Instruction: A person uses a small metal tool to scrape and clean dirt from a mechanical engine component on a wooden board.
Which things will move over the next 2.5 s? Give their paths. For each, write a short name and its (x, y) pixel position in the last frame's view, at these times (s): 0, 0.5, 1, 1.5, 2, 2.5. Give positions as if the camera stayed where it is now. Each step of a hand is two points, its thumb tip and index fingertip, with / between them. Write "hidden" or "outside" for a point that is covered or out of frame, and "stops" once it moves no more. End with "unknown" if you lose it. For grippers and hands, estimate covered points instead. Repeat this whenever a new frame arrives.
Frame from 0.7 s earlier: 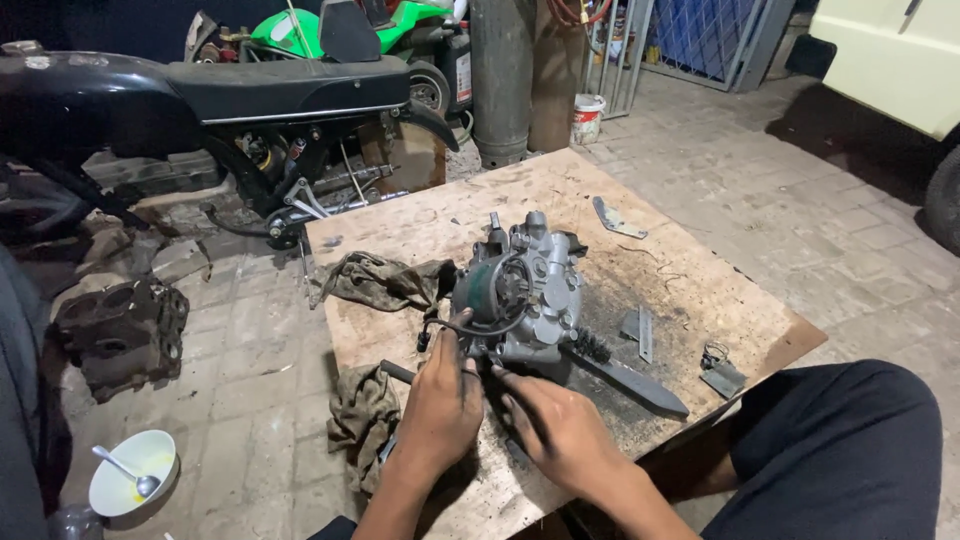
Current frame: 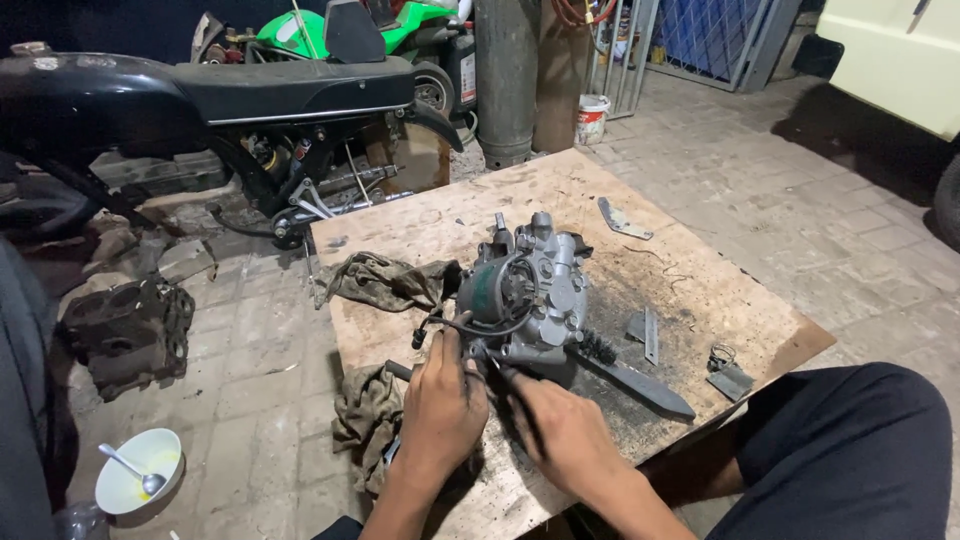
right hand: (520, 404)/(512, 375) (525, 434)/(510, 386) (520, 424)/(509, 383) (521, 427)/(510, 379) (533, 425)/(512, 377) (536, 414)/(514, 366)

